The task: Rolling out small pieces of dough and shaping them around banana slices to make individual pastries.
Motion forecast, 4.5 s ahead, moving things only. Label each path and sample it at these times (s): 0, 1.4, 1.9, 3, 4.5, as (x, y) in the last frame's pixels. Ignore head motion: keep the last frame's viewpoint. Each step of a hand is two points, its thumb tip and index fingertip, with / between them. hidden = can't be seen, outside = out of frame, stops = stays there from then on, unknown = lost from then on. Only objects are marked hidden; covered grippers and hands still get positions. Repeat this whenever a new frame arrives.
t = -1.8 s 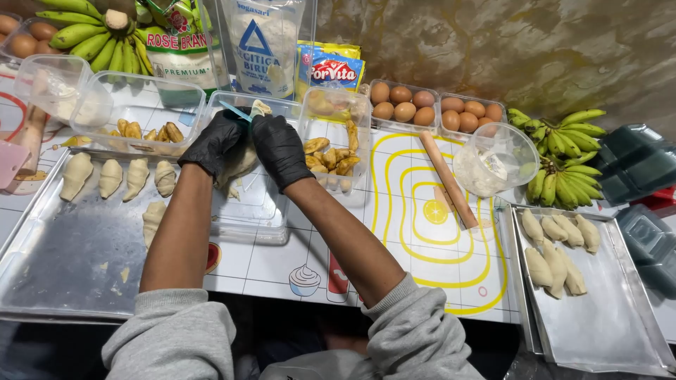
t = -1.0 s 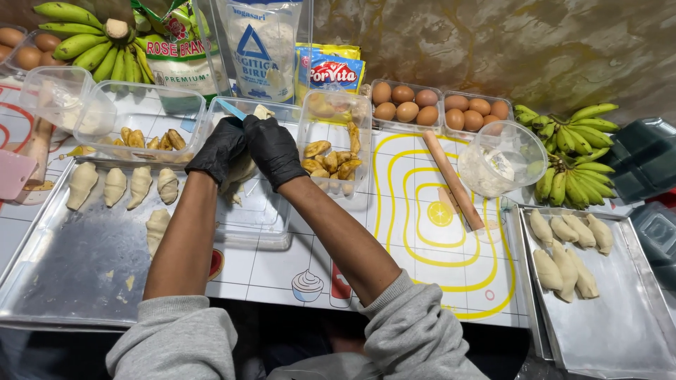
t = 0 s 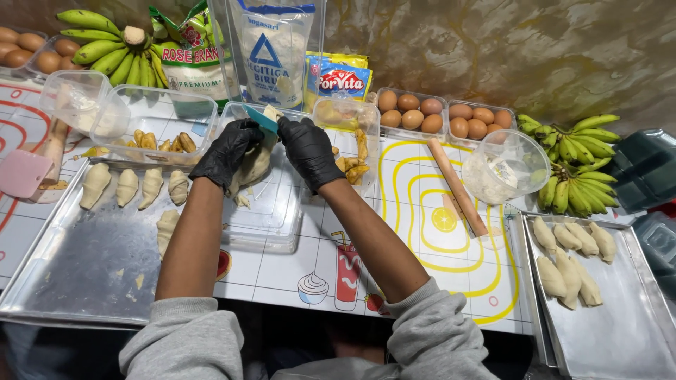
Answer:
blue plastic dough scraper: (262, 119) (256, 104) (312, 86) (395, 156) (395, 156)
small piece of dough: (270, 114) (257, 122) (243, 91) (399, 186) hidden
left hand: (269, 129)/(269, 122) (267, 120)/(272, 116) (253, 98)/(249, 93) (411, 183)/(421, 181) (426, 234)/(429, 209)
right hand: (285, 137)/(283, 129) (278, 118)/(276, 110) (323, 109)/(333, 92) (413, 164)/(416, 161) (451, 153)/(455, 130)

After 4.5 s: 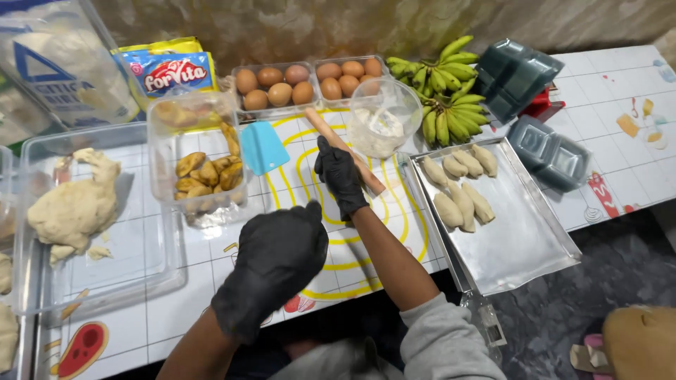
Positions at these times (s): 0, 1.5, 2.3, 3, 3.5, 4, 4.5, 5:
small piece of dough: hidden hidden (309, 167) (324, 180) (304, 176) (295, 173) (287, 173) (293, 178)
left hand: (318, 228)/(315, 200) (360, 190)/(345, 151) (308, 187)/(309, 170) (298, 186)/(301, 172) (302, 183)/(295, 167) (294, 181)/(284, 167) (294, 178)/(281, 164) (296, 178)/(290, 171)
right hand: (315, 137)/(315, 111) (293, 185)/(292, 153) (306, 147)/(301, 133) (327, 140)/(313, 163) (304, 160)/(284, 167) (295, 174)/(289, 158) (275, 177)/(270, 162) (281, 188)/(284, 166)

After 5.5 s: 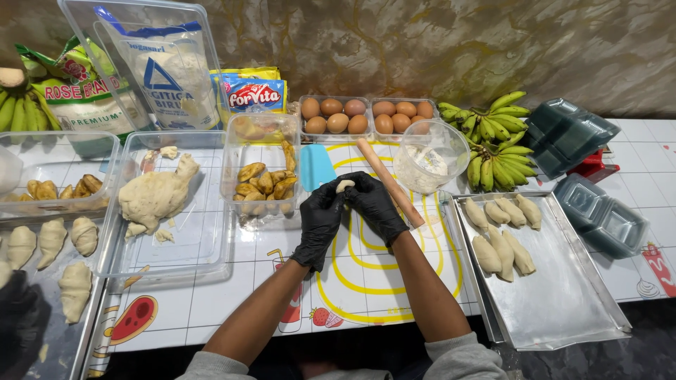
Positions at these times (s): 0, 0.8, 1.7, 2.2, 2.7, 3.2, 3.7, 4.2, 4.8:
small piece of dough: (344, 187) (342, 183) (345, 185) (348, 181) (353, 200) (362, 195) (353, 196) stops
left hand: (348, 187)/(346, 176) (349, 190)/(340, 177) (341, 187)/(337, 183) (344, 189)/(331, 177) (355, 209)/(352, 204) (361, 206)/(357, 203) (343, 191)/(345, 199) (344, 191)/(342, 195) (355, 199)/(349, 199)
right hand: (340, 187)/(339, 178) (335, 180)/(336, 157) (334, 184)/(335, 168) (346, 178)/(347, 170) (358, 175)/(353, 182) (335, 184)/(334, 189) (342, 199)/(343, 207) (356, 201)/(361, 179) (348, 190)/(357, 179)

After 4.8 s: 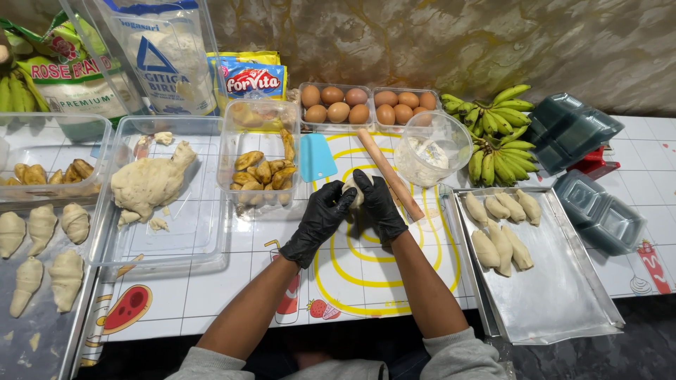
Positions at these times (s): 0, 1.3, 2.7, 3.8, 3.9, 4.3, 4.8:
left hand: (356, 192)/(350, 192) (345, 180)/(338, 180) (358, 195)/(356, 198) (351, 190)/(349, 192) (354, 194)/(350, 196) (349, 191)/(347, 195) (358, 186)/(352, 187)
right hand: (348, 182)/(358, 171) (344, 161)/(347, 172) (341, 187)/(354, 194) (349, 166)/(345, 172) (347, 173)/(351, 179) (362, 159)/(371, 162) (361, 183)/(360, 174)

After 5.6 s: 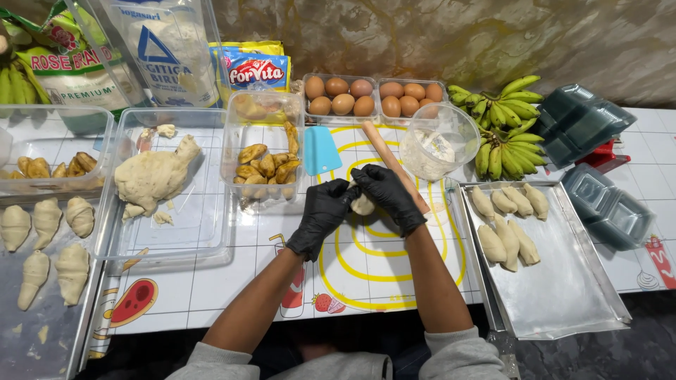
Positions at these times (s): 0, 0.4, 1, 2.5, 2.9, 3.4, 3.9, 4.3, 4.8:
small piece of dough: (361, 201) (369, 196) (365, 195) (362, 184) (354, 182) (350, 177) (345, 172) stops
left hand: (356, 189)/(353, 188) (369, 198)/(364, 198) (362, 188)/(359, 192) (374, 186)/(368, 185) (353, 176)/(353, 182) (345, 168)/(344, 167) (337, 163)/(339, 165) stops
right hand: (351, 175)/(355, 172) (362, 162)/(368, 174) (361, 168)/(370, 177) (369, 157)/(370, 176) (425, 117)/(430, 132) (424, 144)/(425, 143) (437, 138)/(439, 127) (403, 186)/(408, 173) (408, 189)/(409, 181)

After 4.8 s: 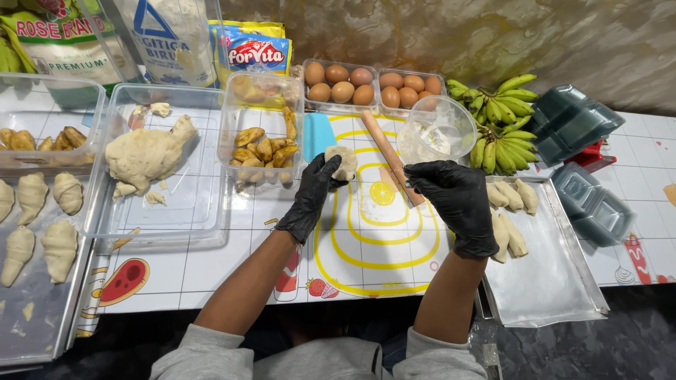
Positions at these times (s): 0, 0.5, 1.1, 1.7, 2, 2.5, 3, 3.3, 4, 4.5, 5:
small piece of dough: (341, 163) (356, 174) (355, 179) (383, 174) (373, 193) (404, 174) (394, 183) (388, 184) (368, 175) (350, 176) (377, 183)
left hand: (341, 154)/(336, 151) (361, 168)/(354, 164) (360, 167)/(353, 165) (343, 160)/(347, 156) (366, 183)/(368, 165) (388, 203)/(382, 167) (366, 187)/(375, 176) (378, 181)/(367, 188) (373, 176)/(367, 168) (347, 159)/(350, 151) (384, 187)/(380, 170)
right hand: (412, 178)/(413, 170) (378, 146)/(383, 161) (359, 175)/(365, 165) (383, 168)/(386, 160) (372, 204)/(369, 194) (421, 170)/(421, 168) (408, 171)/(409, 169) (394, 171)/(401, 164) (370, 162)/(373, 153) (354, 196)/(347, 181) (375, 184)/(379, 169)

